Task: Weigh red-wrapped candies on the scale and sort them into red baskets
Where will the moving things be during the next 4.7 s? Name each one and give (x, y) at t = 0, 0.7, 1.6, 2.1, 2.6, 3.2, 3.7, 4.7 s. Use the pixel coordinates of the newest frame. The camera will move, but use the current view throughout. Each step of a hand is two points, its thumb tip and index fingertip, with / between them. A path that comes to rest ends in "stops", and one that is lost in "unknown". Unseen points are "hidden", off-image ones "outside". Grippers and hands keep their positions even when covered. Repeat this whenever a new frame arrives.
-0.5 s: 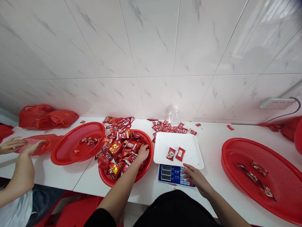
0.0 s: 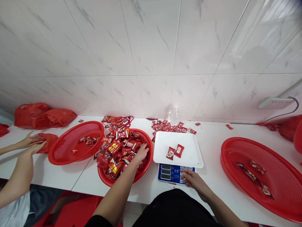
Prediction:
small red-wrapped candy: hidden (175, 168) (184, 157) stops
left hand: (148, 148)/(150, 143) (170, 169)/(174, 166) (148, 142)/(148, 140) (148, 150)/(148, 144) (147, 151)/(148, 147) (144, 146)/(144, 144) (161, 146)/(160, 145) (161, 145)/(160, 145)
right hand: (183, 171)/(181, 171) (179, 170)/(176, 169) (188, 170)/(186, 167) (188, 171)/(185, 170) (186, 172)/(184, 171) stops

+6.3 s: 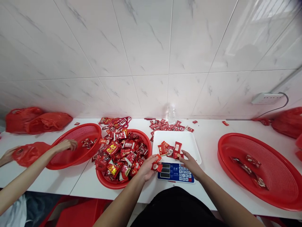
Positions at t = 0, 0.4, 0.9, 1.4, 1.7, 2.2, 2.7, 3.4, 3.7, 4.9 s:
bunch of red-wrapped candies: (170, 150) (170, 150) (170, 150) (170, 150) (170, 150) (170, 150) (170, 150) (170, 150) (176, 148) (176, 145)
red candy packet with white round logo: (157, 166) (162, 174) (167, 179) (168, 175) (171, 175) (178, 178) (188, 174) (193, 162) (197, 162) (191, 171)
left hand: (158, 157)/(158, 156) (166, 165)/(164, 164) (171, 170)/(169, 168) (168, 174)/(166, 164) (174, 175)/(170, 166) (176, 174)/(174, 178) (185, 175)/(184, 181) (178, 171)/(175, 168) (177, 154)/(168, 143) (179, 152)/(175, 143)
right hand: (180, 156)/(181, 150) (175, 163)/(173, 160) (176, 168)/(177, 172) (174, 166)/(172, 166) (173, 172)/(172, 174) (176, 176)/(176, 185) (186, 173)/(187, 182) (195, 163)/(193, 170) (200, 164)/(197, 171) (193, 174)/(188, 179)

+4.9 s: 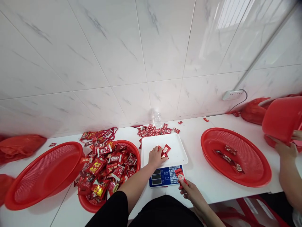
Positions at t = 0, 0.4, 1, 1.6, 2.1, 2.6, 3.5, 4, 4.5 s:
bunch of red-wrapped candies: (164, 151) (160, 150) (113, 153) (53, 173) (50, 184) stops
red candy packet with white round logo: (180, 175) (181, 175) (176, 177) (166, 175) (165, 171) stops
handful of red and orange wrapped candies: hidden hidden hidden hidden hidden hidden hidden (126, 153) (147, 153)
left hand: (167, 157)/(163, 149) (161, 153)/(159, 151) (107, 149)/(111, 153) (34, 174)/(45, 169) (134, 167)/(135, 158) (135, 167)/(135, 155) (132, 164)/(135, 158) (127, 155)/(128, 154) (148, 151)/(149, 149)
right hand: (181, 178)/(178, 184) (182, 178)/(179, 184) (176, 180)/(175, 184) (166, 178)/(166, 182) (165, 174)/(165, 179) (169, 174)/(168, 178) stops

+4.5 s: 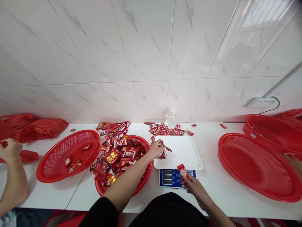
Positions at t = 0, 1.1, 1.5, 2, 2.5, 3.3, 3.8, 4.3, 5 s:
red candy packet with white round logo: (182, 171) (184, 171) (184, 172) (185, 173) (193, 174) (184, 162) (185, 162) (167, 166) (165, 171)
handful of red and orange wrapped candies: (162, 149) (170, 148) (170, 148) (171, 148) (173, 147) (171, 149) stops
dark red candy with white lettering: hidden (176, 162) (176, 162) (176, 162) (176, 162) (176, 162) (176, 162) (177, 163) (168, 176)
left hand: (164, 148)/(164, 146) (168, 164)/(170, 152) (170, 159)/(172, 153) (173, 162)/(174, 154) (182, 155)/(181, 145) (169, 167)/(172, 163) (169, 167)/(172, 160) (169, 165)/(172, 167) (168, 168)/(170, 170)
right hand: (183, 174)/(181, 179) (185, 174)/(183, 179) (185, 175)/(183, 179) (186, 176)/(184, 181) (194, 178)/(191, 182) (184, 163)/(183, 169) (188, 163)/(185, 169) (175, 170)/(174, 175) (171, 171)/(169, 170)

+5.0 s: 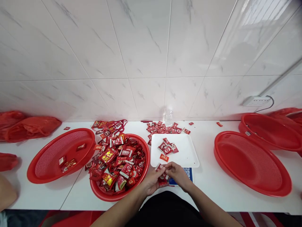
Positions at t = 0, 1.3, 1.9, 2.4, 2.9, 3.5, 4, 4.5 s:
red candy packet with white round logo: (161, 170) (149, 173) (153, 173) (151, 173) (145, 177) (146, 178) (150, 177) (157, 171)
handful of red and orange wrapped candies: (167, 148) (183, 145) (247, 163) (247, 158) stops
handful of dark red wrapped candies: hidden (171, 150) (171, 150) (171, 150) (168, 147) (169, 151) (198, 159) (239, 162)
dark red candy with white lettering: (165, 175) (153, 181) (157, 180) (156, 180) (151, 183) (152, 185) (155, 185) (162, 181)
left hand: (164, 167)/(166, 169) (154, 169)/(155, 169) (158, 170)/(160, 169) (157, 170)/(158, 169) (150, 172)/(152, 172) (152, 174)/(153, 173) (157, 174)/(157, 174) (167, 170)/(167, 170)
right hand: (167, 170)/(166, 169) (180, 143)/(180, 140) (257, 159)/(248, 154) (180, 154)/(182, 146) (162, 151)/(163, 142) (166, 151)/(167, 151) (199, 151)/(198, 152) (260, 164)/(248, 156)

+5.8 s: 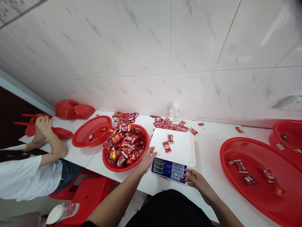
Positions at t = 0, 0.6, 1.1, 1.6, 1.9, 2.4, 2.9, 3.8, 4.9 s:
red candy packet with white round logo: (167, 147) (167, 147) (167, 147) (167, 147) (167, 147) (167, 147) (167, 147) (175, 145) (171, 148)
small handful of red candy packets: hidden hidden hidden (142, 141) (141, 136) (157, 145) (160, 145) (162, 146) (164, 145)
left hand: (157, 152)/(155, 148) (146, 149)/(145, 143) (145, 151)/(146, 149) (141, 142)/(143, 143) (143, 137)/(143, 138) (160, 136)/(162, 136) (161, 151)/(161, 139) (157, 147)/(161, 145) (164, 148)/(166, 139)
right hand: (187, 172)/(184, 171) (178, 175)/(177, 173) (168, 172)/(169, 171) (170, 173)/(171, 172) (167, 167)/(168, 165) (169, 169)/(169, 168) (170, 171)/(171, 170) (169, 152)/(168, 145) (181, 156)/(181, 150)

